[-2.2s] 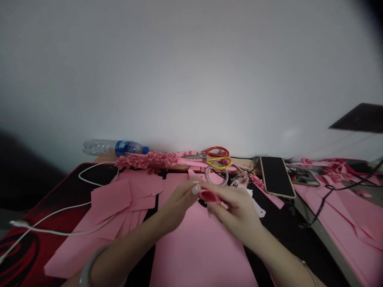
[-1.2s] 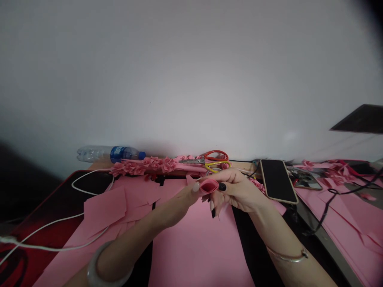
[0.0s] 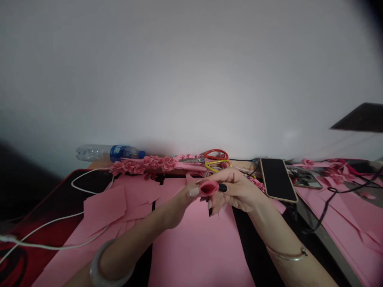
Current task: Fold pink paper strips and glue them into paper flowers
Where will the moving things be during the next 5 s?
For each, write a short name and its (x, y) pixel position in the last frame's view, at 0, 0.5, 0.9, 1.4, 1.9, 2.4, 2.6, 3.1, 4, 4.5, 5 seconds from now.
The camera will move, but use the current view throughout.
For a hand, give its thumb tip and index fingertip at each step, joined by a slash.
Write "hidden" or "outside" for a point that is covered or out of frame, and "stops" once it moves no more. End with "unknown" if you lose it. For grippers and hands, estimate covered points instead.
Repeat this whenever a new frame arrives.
rolled pink paper tube: (208, 188) (208, 192) (208, 195) (208, 196) (208, 202) (207, 202) (207, 202) (207, 191) (201, 199) (200, 198) (199, 196)
left hand: (200, 187)/(209, 210) (208, 191)/(209, 209) (210, 194)/(206, 208) (212, 199)/(210, 214) (219, 204)/(214, 222) (219, 205)/(210, 221) (218, 204)/(211, 219) (211, 192)/(204, 207) (204, 202)/(196, 216) (205, 198)/(197, 217) (204, 201)/(198, 220)
right hand: (219, 186)/(202, 186) (218, 194)/(198, 188) (209, 195)/(203, 192) (208, 200)/(200, 193) (217, 210)/(200, 202) (216, 212)/(203, 207) (214, 210)/(203, 207) (216, 190)/(200, 186) (207, 206)/(199, 201) (206, 204)/(197, 197) (204, 206)/(194, 194)

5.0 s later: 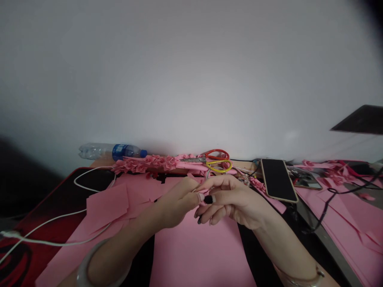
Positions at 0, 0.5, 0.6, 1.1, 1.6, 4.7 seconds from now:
left hand: (207, 199)/(201, 218) (204, 199)/(202, 216) (204, 198)/(201, 215) (210, 200)/(202, 217) (207, 194)/(197, 197) unknown
right hand: (208, 203)/(197, 192) (207, 202)/(198, 190) (207, 201)/(201, 187) (203, 203)/(209, 210) (207, 185)/(206, 187) (252, 182)/(254, 187)

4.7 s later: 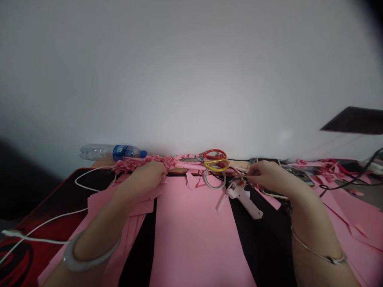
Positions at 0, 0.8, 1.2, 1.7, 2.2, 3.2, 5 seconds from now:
pale pink glue gun: (244, 198) (251, 201) (253, 210) stops
large pink paper sheet: (198, 238) (198, 238) (198, 238) (198, 238) (198, 238) (198, 238) (199, 179)
small pink paper scrap: (193, 180) (193, 180) (191, 180) (194, 184) (245, 162) (247, 170) hidden
right hand: (248, 179)/(250, 183) (251, 199)/(249, 187) (194, 186)/(197, 179) (203, 186)/(197, 185) (242, 161)/(244, 163) (217, 184)/(213, 181) (245, 153)/(254, 161)

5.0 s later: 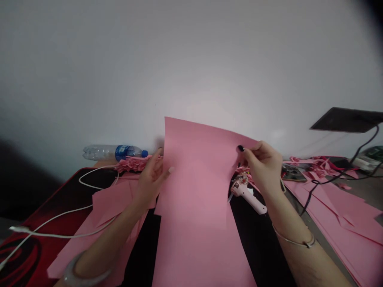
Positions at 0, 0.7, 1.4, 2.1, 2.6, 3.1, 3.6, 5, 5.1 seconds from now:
pale pink glue gun: (247, 195) (247, 195) (247, 195) (247, 195) (247, 195) (247, 195) (240, 188) (252, 196) (252, 196)
large pink paper sheet: (198, 174) (205, 178) (204, 233) (199, 231) (196, 234) stops
right hand: (240, 148)/(248, 156) (241, 148)/(252, 160) (215, 189)/(216, 186) (219, 180)/(222, 181) (210, 183)/(201, 181) (208, 187)/(200, 176) (240, 190)/(240, 178) (267, 183)/(274, 171) (261, 183)/(272, 170)

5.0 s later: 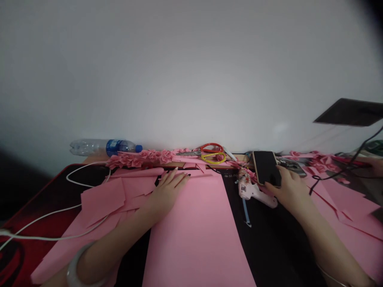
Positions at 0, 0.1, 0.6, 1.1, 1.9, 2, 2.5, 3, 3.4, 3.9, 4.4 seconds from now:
pale pink glue gun: (254, 192) (254, 192) (254, 192) (254, 192) (254, 192) (254, 192) (254, 192) (254, 192) (251, 191) (259, 187) (265, 187)
black smartphone in beige case: (266, 168) (267, 168) (273, 165) (276, 165) (269, 170) stops
pink paper flower sprig: (251, 175) (251, 175) (251, 175) (251, 175) (261, 174) (269, 175) (282, 155) (273, 152) (268, 154) stops
right hand: (268, 179)/(276, 167) (262, 179)/(274, 165) (268, 176)/(282, 165) (271, 175)/(280, 161) (274, 182)/(273, 183) (278, 181)/(277, 182) (286, 163)/(288, 159) (275, 149)/(279, 148) (258, 185)/(253, 171) (269, 193)/(260, 179) (276, 195)/(266, 176)

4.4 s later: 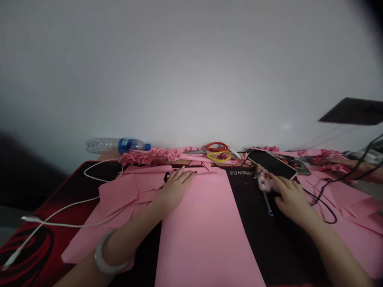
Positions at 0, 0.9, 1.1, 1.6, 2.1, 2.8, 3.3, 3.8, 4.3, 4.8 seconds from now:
left hand: (179, 185)/(195, 175) (183, 183)/(192, 176) (186, 183)/(193, 180) (189, 186)/(197, 182) (196, 195)/(198, 180) (195, 198)/(200, 183) (195, 198)/(200, 183) unknown
right hand: (280, 192)/(269, 174) (216, 180)/(208, 176) (220, 180)/(210, 175) (214, 186)/(205, 180) (213, 189)/(205, 181) (209, 195)/(202, 182) (209, 196)/(201, 182) (209, 195)/(203, 179) stops

